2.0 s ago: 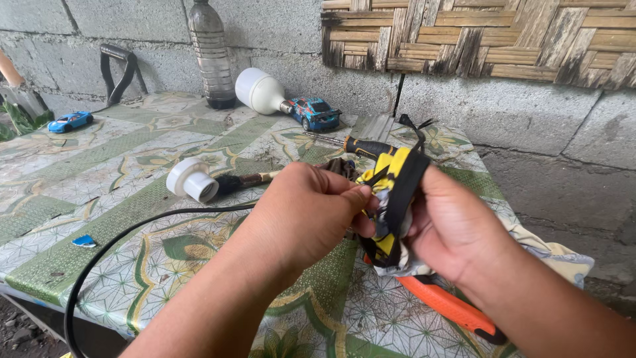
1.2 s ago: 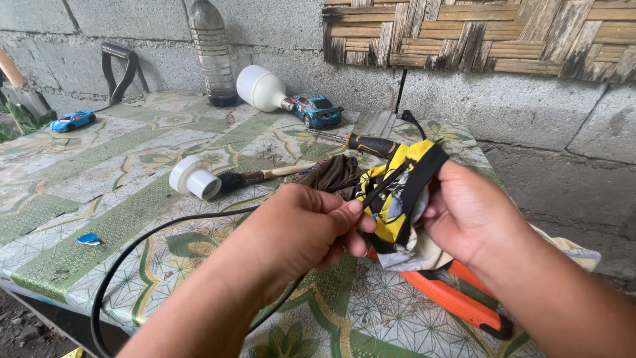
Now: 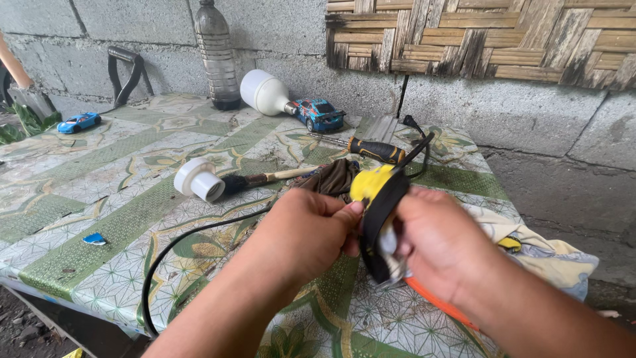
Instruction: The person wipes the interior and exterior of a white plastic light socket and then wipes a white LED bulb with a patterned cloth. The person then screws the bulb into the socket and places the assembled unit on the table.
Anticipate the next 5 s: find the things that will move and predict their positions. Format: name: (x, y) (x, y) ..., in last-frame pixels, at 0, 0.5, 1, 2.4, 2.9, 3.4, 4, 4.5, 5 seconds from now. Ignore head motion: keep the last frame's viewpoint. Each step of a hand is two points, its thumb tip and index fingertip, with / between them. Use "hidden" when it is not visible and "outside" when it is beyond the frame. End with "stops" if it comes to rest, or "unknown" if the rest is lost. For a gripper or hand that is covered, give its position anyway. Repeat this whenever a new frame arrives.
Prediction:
yellow, black and cream patterned cloth: (384, 219) (380, 217) (393, 224) (409, 225) (447, 236) (411, 248) stops
black electrical cord: (167, 249) (182, 238) (294, 312) (228, 214) (233, 214) (292, 240) (107, 241) (120, 240) (123, 238)
left hand: (362, 206)/(368, 235) (364, 209)/(359, 248) (284, 195)/(269, 205) (361, 167)/(346, 164) (391, 226)/(394, 209) (332, 140)/(342, 151) (352, 180)/(339, 217) (361, 191)/(356, 204) (342, 204)/(337, 209)
right hand: (385, 198)/(376, 207) (373, 201)/(371, 202) (393, 201)/(385, 212) (415, 190)/(407, 204) (462, 136)/(458, 140) (293, 277)/(296, 278) (381, 159)/(360, 170) (400, 158)/(391, 158) (426, 139)/(419, 159)

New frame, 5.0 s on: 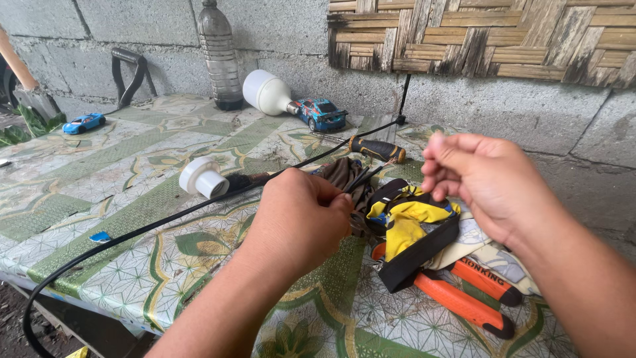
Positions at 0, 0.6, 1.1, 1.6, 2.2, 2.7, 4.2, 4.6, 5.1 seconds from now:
yellow, black and cream patterned cloth: (421, 233) (421, 233) (421, 233) (421, 233) (421, 233) (421, 233) (421, 233) (421, 233) (436, 196)
black electrical cord: (134, 234) (134, 236) (135, 236) (139, 233) (139, 232) (144, 230) (148, 228) (142, 230) (141, 231)
left hand: (347, 202)/(342, 207) (345, 226)/(342, 232) (336, 230)/(331, 235) (330, 239)/(325, 246) (361, 212)/(352, 216) (362, 210)/(352, 213) (359, 209)/(352, 209) (346, 206)/(339, 203) (345, 175)/(353, 188)
right hand: (430, 139)/(423, 158) (402, 189)/(398, 187) (384, 206)/(380, 198) (384, 187)/(389, 180) (381, 193)/(376, 187) (382, 193)/(379, 191) (390, 183)/(385, 184) (399, 183)/(409, 180) (436, 137)/(433, 144)

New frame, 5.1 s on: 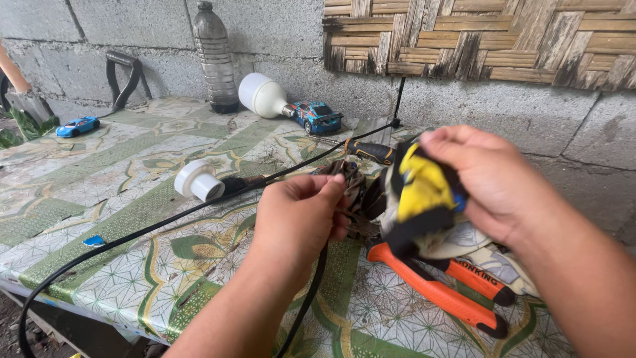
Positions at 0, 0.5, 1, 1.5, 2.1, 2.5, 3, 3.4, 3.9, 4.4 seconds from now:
yellow, black and cream patterned cloth: (427, 199) (384, 237) (390, 237) (402, 226) (395, 226) (401, 219) (387, 231) (387, 243) (385, 234) (381, 231)
left hand: (340, 177)/(347, 191) (367, 171)/(362, 175) (373, 173)/(355, 178) (375, 201)/(372, 207) (373, 202)/(366, 207) (382, 203)/(374, 208) (365, 189)/(359, 191) (354, 191)/(352, 200) (363, 194)/(360, 205) (363, 200)/(358, 210)
right hand: (429, 140)/(426, 146) (388, 183)/(379, 169) (383, 179)/(368, 165) (388, 170)/(379, 165) (383, 177)/(380, 166) (407, 165)/(411, 154) (403, 172)/(396, 166) (395, 198)/(376, 206) (384, 188)/(366, 192) (381, 175)/(365, 191)

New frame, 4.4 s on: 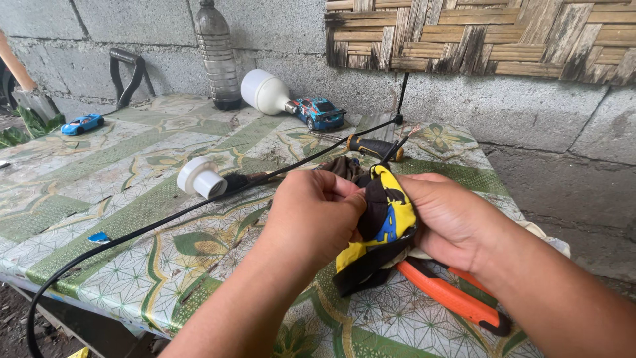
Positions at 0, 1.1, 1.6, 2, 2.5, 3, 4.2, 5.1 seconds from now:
yellow, black and cream patterned cloth: (384, 227) (394, 213) (392, 224) (390, 233) (401, 202) (398, 226) (400, 186) (405, 245)
black electrical cord: (137, 233) (145, 229) (143, 233) (142, 233) (143, 230) (142, 230) (177, 228) (177, 228)
white plastic light socket: (201, 179) (201, 179) (201, 179) (201, 179) (201, 179) (201, 179) (217, 124) (342, 201)
left hand: (366, 195)/(361, 205) (369, 194)/(363, 206) (352, 186)/(353, 201) (362, 189)/(360, 209) (339, 201)/(336, 238) (326, 161)/(313, 187) (239, 134)/(227, 154) (325, 181)/(371, 196)
right hand: (384, 170)/(369, 187) (417, 154)/(392, 165) (415, 154)/(386, 165) (380, 183)/(369, 188) (436, 144)/(422, 150) (398, 162)/(380, 176) (418, 139)/(407, 146) (374, 214)/(373, 198)

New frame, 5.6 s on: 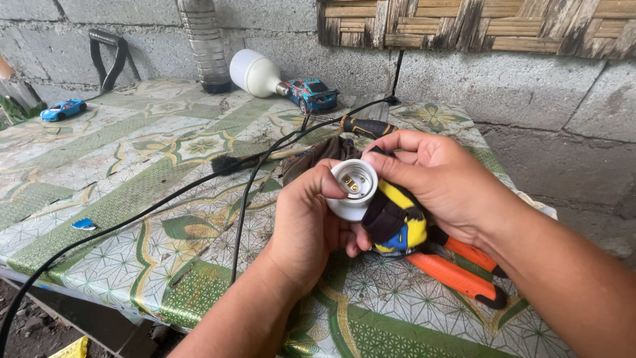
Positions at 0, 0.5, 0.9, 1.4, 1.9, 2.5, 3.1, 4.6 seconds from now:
yellow, black and cream patterned cloth: (397, 219) (391, 192) (403, 191) (379, 220) (389, 225) (387, 228) (404, 221) (411, 259)
white plastic light socket: (352, 189) (334, 178) (338, 190) (320, 182) (335, 191) (330, 192) (355, 194) (328, 207)
left hand: (336, 181)/(358, 183) (363, 205)/(336, 129) (359, 206)/(305, 136) (357, 193)/(304, 129) (367, 216)/(315, 137) (366, 210)/(314, 132) (379, 225)/(334, 132) (309, 166)/(334, 185)
right hand: (374, 155)/(367, 157) (394, 143)/(382, 137) (424, 148)/(410, 101) (363, 197)/(354, 129) (379, 199)/(356, 145) (375, 197)/(331, 127) (409, 170)/(377, 134) (348, 225)/(335, 206)

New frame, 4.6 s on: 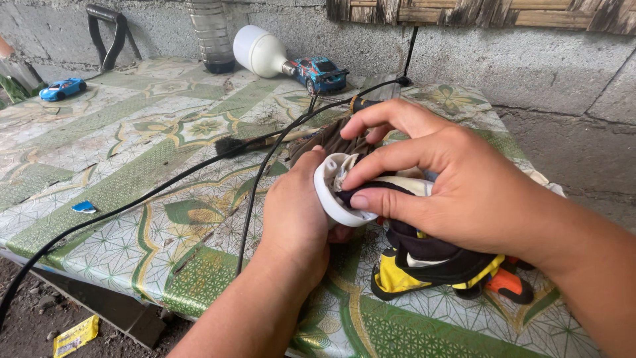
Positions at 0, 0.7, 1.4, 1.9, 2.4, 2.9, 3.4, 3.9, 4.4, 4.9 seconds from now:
yellow, black and cream patterned cloth: (432, 249) (432, 248) (427, 260) (414, 263) (423, 256) (402, 258) (392, 245) (399, 220) (399, 257) (402, 257)
white plastic light socket: (340, 190) (342, 194) (315, 176) (317, 177) (315, 177) (301, 165) (301, 169) (329, 175) (310, 178) (323, 178)
left hand: (316, 147)/(344, 167) (313, 148)/(341, 177) (288, 154)/(313, 162) (271, 140)/(310, 169) (266, 140)/(308, 172) (249, 142)/(297, 154) (274, 138)/(307, 148) (297, 135)/(325, 147) (288, 160)/(317, 168) (309, 156)/(326, 163)
right hand: (361, 211)/(347, 190) (365, 217)/(362, 204) (356, 219)/(329, 193) (350, 217)/(347, 201) (350, 225)/(339, 194) (360, 216)/(318, 180) (374, 199)/(349, 182) (407, 140)/(390, 125) (369, 228)/(348, 198) (362, 210)/(348, 197)

